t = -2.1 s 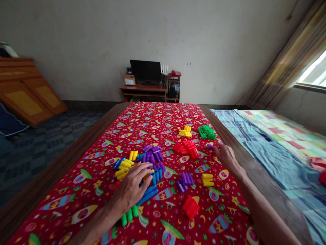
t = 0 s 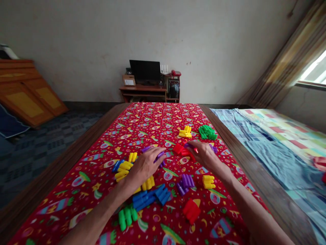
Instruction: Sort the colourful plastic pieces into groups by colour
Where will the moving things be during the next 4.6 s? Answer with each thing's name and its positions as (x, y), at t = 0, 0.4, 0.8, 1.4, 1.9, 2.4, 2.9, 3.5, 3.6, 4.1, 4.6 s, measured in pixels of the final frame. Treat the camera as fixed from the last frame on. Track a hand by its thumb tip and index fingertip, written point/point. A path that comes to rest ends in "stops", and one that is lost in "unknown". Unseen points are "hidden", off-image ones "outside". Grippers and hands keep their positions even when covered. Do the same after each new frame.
purple plastic block: (189, 146) (208, 148) stops
purple plastic block: (146, 150) (148, 155) (149, 150) (165, 161) (175, 157) (180, 157) (218, 146) (219, 149) (219, 149) (214, 146) (214, 145)
small blue plastic block: hidden hidden hidden hidden (167, 163) (174, 162) (213, 151) (216, 159) stops
left hand: (164, 156)/(166, 150) (152, 158)/(154, 151) (152, 154)/(154, 144) (171, 161)/(169, 149) (170, 163)/(172, 154) (171, 165)/(171, 151) (169, 163)/(175, 163) (169, 164)/(175, 165) (169, 165)/(176, 165) (168, 164)/(175, 165) (180, 190)/(190, 178)
right hand: (188, 149)/(185, 149) (216, 144)/(215, 146) (218, 143)/(219, 150) (169, 176)/(163, 156) (176, 162)/(176, 159) (180, 164)/(176, 158) (219, 149)/(217, 148) (223, 150)/(220, 148) (223, 150)/(219, 147) (220, 142)/(216, 141) (215, 163)/(220, 164)

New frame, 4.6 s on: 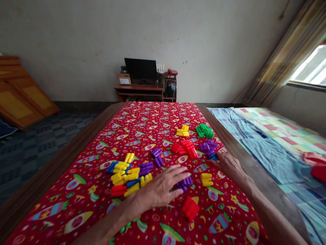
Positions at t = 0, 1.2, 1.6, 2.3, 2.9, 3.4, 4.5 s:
yellow plastic block: (207, 180) (176, 170) (177, 136) hidden hidden hidden hidden
small blue plastic block: (212, 156) hidden (197, 167) stops
purple plastic block: (186, 181) (168, 176) (164, 174) stops
purple plastic block: (181, 186) hidden (168, 184) stops
yellow plastic block: (146, 180) (146, 180) (146, 180) (146, 180) (146, 180) (151, 172) (183, 133)
yellow plastic block: (132, 174) (132, 174) (132, 174) (132, 174) (132, 174) (132, 174) (139, 163)
left hand: (179, 189)/(188, 176) (175, 176)/(176, 170) (165, 159)/(169, 156) (150, 177)/(151, 163) (142, 160)/(145, 164) (133, 165)/(136, 157) (141, 159)/(146, 151)
right hand: (212, 161)/(217, 162) (185, 175)/(176, 165) (179, 139)/(174, 135) (169, 133)/(167, 137) (153, 167)/(148, 166) (156, 171)/(154, 172) (193, 131)/(192, 134)

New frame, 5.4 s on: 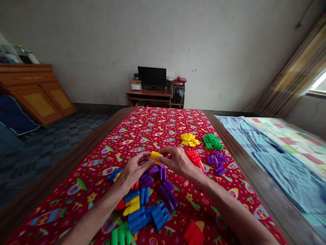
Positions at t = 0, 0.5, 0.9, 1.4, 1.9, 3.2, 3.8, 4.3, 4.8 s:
yellow plastic block: (156, 157) (192, 136) hidden hidden hidden hidden hidden hidden hidden
yellow plastic block: (132, 165) (132, 165) (136, 163) (156, 163) (197, 133) hidden hidden hidden hidden
yellow plastic block: (122, 177) (122, 177) (122, 177) (122, 177) (122, 177) (151, 155) (191, 133) (191, 134) hidden
yellow plastic block: (119, 190) (119, 190) (119, 190) (119, 190) (119, 190) (145, 164) (157, 156) (156, 155) (163, 152)
left hand: (156, 160)/(154, 157) (131, 157)/(130, 153) (138, 166)/(141, 157) (155, 165)/(156, 155) (133, 163)/(136, 154) (151, 162)/(154, 149) (162, 154)/(161, 146) (161, 152)/(160, 147) (162, 146)/(160, 144)
right hand: (158, 159)/(156, 158) (197, 137)/(194, 135) (193, 136)/(190, 138) (162, 165)/(158, 166) (200, 136)/(198, 135) (180, 144)/(175, 142) (190, 132)/(190, 130) (194, 133)/(191, 133) (167, 152)/(166, 154)

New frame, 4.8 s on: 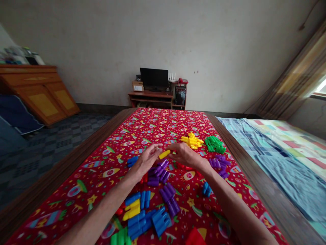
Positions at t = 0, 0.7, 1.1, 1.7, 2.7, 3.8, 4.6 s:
yellow plastic block: (165, 154) (193, 138) hidden hidden hidden hidden hidden
green plastic block: (121, 239) (121, 239) (121, 239) (139, 215) (143, 207) stops
blue plastic block: (140, 225) (140, 225) (140, 225) (154, 205) (164, 197) stops
yellow plastic block: (132, 210) (132, 210) (132, 210) (145, 196) hidden hidden hidden
left hand: (164, 148)/(162, 146) (159, 149)/(161, 150) (137, 170)/(141, 157) (151, 212)/(151, 180) (160, 174)/(161, 164) (159, 174)/(162, 165) (155, 172)/(162, 166)
right hand: (169, 155)/(167, 156) (198, 133)/(198, 141) (177, 147)/(178, 152) (176, 181)/(168, 166) (169, 182)/(170, 174) (197, 189)/(193, 190) (161, 202)/(159, 194)

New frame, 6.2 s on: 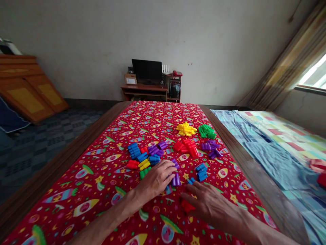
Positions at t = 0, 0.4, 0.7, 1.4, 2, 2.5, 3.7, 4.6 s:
red plastic block: (187, 204) (189, 155) (186, 143) hidden hidden hidden hidden hidden
purple plastic block: (175, 165) (175, 165) (175, 165) (175, 165) (172, 163) (170, 162) (155, 153) (205, 149)
purple plastic block: (176, 180) (176, 180) (176, 180) (176, 180) (176, 180) hidden (161, 153) (213, 147)
small red plastic block: (144, 150) (144, 150) (144, 150) hidden hidden (186, 143) hidden hidden
left hand: (175, 174)/(179, 173) (173, 173)/(176, 173) (163, 164)/(168, 162) (146, 154)/(150, 148) (166, 151)/(165, 146) (180, 181)/(182, 177) (160, 155)/(159, 152) (158, 147)/(159, 138)
right hand: (188, 212)/(184, 201) (188, 160)/(183, 156) (187, 141)/(184, 139) (189, 132)/(186, 132) (164, 158)/(161, 155) (189, 151)/(188, 151) (164, 157)/(164, 156) (213, 139)/(214, 143)

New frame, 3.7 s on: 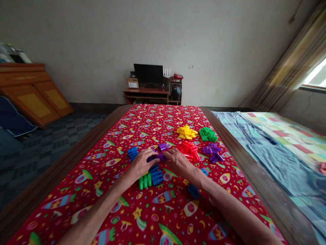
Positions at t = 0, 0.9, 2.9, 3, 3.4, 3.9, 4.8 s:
purple plastic block: (154, 158) (205, 153) hidden hidden hidden hidden hidden
purple plastic block: (160, 158) (214, 151) hidden hidden hidden hidden hidden
purple plastic block: (163, 146) (163, 146) (178, 155) (176, 159) (206, 152) hidden hidden
purple plastic block: (149, 157) (149, 157) (149, 157) (149, 157) (152, 158) (159, 154) (215, 148)
left hand: (160, 159)/(159, 156) (158, 151)/(159, 142) (177, 156)/(175, 145) (178, 157)/(176, 146) (153, 150)/(155, 146) (160, 157)/(161, 151) (153, 165)/(156, 154)
right hand: (164, 162)/(163, 160) (214, 143)/(214, 147) (184, 158)/(178, 154) (178, 162)/(172, 162) (214, 148)/(211, 153) (193, 151)/(193, 156) (222, 149)/(220, 148)

